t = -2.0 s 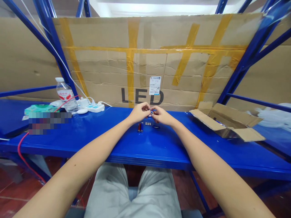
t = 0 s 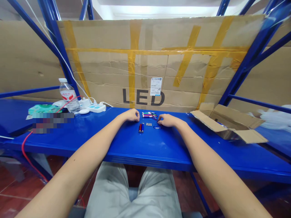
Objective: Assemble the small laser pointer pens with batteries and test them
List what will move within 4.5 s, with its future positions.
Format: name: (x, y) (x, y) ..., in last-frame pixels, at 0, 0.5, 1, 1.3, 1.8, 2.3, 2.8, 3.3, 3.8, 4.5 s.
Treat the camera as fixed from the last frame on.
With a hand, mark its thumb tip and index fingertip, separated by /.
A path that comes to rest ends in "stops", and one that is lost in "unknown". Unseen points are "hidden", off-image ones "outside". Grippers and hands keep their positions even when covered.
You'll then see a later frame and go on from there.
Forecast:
purple laser pointer pen: (147, 116) (147, 116) (147, 116) (147, 116) (147, 116) (147, 116) (150, 115) (150, 117) (151, 112) (150, 114)
left hand: (138, 121)/(138, 120) (138, 122)/(139, 123) (139, 122)/(139, 123) (139, 122)/(140, 123) (139, 122)/(140, 124) (140, 123)/(140, 124) (150, 116)/(150, 116) (151, 118)/(149, 118) (154, 112)/(156, 112) (150, 115)/(150, 116)
right hand: (159, 123)/(158, 122) (158, 124)/(155, 123) (158, 124)/(155, 124) (157, 123)/(154, 124) (158, 122)/(155, 123) (158, 121)/(155, 122) (159, 118)/(155, 118) (156, 120)/(156, 121) (153, 114)/(153, 114) (155, 115)/(157, 117)

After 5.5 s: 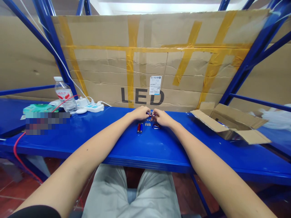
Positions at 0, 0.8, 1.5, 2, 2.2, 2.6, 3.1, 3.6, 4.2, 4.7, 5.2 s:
purple laser pointer pen: (148, 114) hidden hidden (128, 121) (129, 124) (133, 126) (136, 129) stops
left hand: (149, 116)/(149, 117) (146, 122)/(145, 122) (146, 119)/(145, 120) (133, 122)/(133, 121) (134, 124)/(132, 122) (136, 125)/(136, 123) (137, 127)/(137, 125) (137, 126)/(137, 124) (150, 116)/(154, 111) (148, 112)/(149, 113) (150, 114)/(151, 114)
right hand: (156, 118)/(153, 116) (154, 119)/(151, 117) (153, 116)/(152, 116) (156, 117)/(154, 116) (156, 119)/(154, 117) (157, 121)/(154, 118) (158, 119)/(155, 117) (158, 118)/(155, 117) (151, 116)/(151, 120) (151, 112)/(153, 111) (154, 114)/(153, 115)

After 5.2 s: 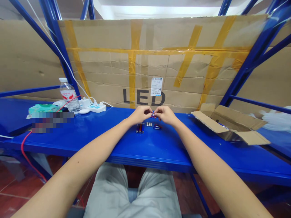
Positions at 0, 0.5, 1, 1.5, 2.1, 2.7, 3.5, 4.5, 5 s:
purple carabiner clip: (153, 113) (154, 115) (155, 115) (160, 120) (158, 123) (158, 125) stops
left hand: (151, 115)/(153, 115) (153, 114)/(154, 115) (147, 110)/(148, 108) (138, 120)/(138, 119) (138, 122)/(137, 120) (136, 121)/(138, 122) (137, 123)/(138, 123) (139, 126)/(136, 121) (138, 122)/(136, 120)
right hand: (155, 114)/(154, 115) (155, 115)/(155, 114) (157, 116)/(155, 116) (160, 122)/(160, 121) (159, 123)/(157, 124) (158, 119)/(158, 121) stops

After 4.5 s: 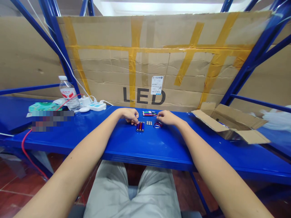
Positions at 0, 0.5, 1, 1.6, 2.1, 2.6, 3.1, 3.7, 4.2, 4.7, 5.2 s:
red laser pointer pen: (148, 115) (148, 115) (151, 115) (151, 114) (154, 112) (154, 112) (153, 112) (151, 113) (151, 112) hidden hidden
left hand: (139, 125)/(136, 120) (138, 121)/(136, 119) (149, 116)/(151, 116) (149, 115)/(149, 115) (153, 113)/(152, 112) (152, 112)/(154, 112) (152, 114)/(153, 113) (152, 114)/(151, 117) (151, 114)/(150, 117) (149, 119)/(150, 121) (146, 116)/(146, 116)
right hand: (158, 118)/(157, 120) (158, 118)/(157, 119) (160, 115)/(153, 114) (155, 117)/(152, 114) (156, 114)/(156, 113) (156, 114)/(156, 116) (155, 115)/(154, 117) (154, 115)/(153, 117) (156, 114)/(156, 115) (157, 118)/(158, 118) (155, 114)/(154, 115)

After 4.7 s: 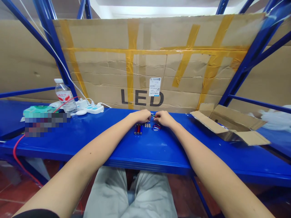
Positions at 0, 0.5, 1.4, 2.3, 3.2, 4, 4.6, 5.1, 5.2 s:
red laser pointer pen: hidden hidden hidden hidden (126, 121) (133, 129) stops
left hand: (147, 121)/(148, 123) (144, 118)/(145, 118) (147, 122)/(145, 122) (147, 122)/(145, 122) (130, 122)/(129, 121) (133, 128)/(134, 124) (135, 128)/(134, 123) (149, 116)/(150, 112) (151, 116)/(152, 114)

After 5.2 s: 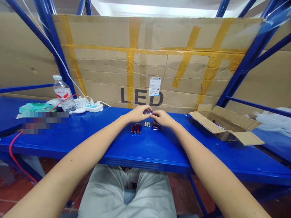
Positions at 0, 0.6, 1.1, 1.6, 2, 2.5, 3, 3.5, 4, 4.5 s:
red carabiner clip: (151, 113) (150, 112) (150, 112) (151, 109) (152, 111) (152, 114) (161, 122) (159, 122) stops
left hand: (151, 115)/(152, 113) (149, 111)/(150, 112) (153, 114)/(152, 111) (151, 109)/(149, 109) (151, 108)/(150, 110) (151, 110)/(151, 110) (135, 117)/(136, 116) (132, 121)/(133, 122) (133, 123)/(133, 123) (134, 124)/(134, 123)
right hand: (150, 116)/(153, 120) (151, 112)/(148, 113) (150, 112)/(147, 114) (152, 109)/(154, 108) (151, 109)/(154, 110) (150, 113)/(152, 115) (161, 121)/(163, 121) (160, 121)/(157, 121) stops

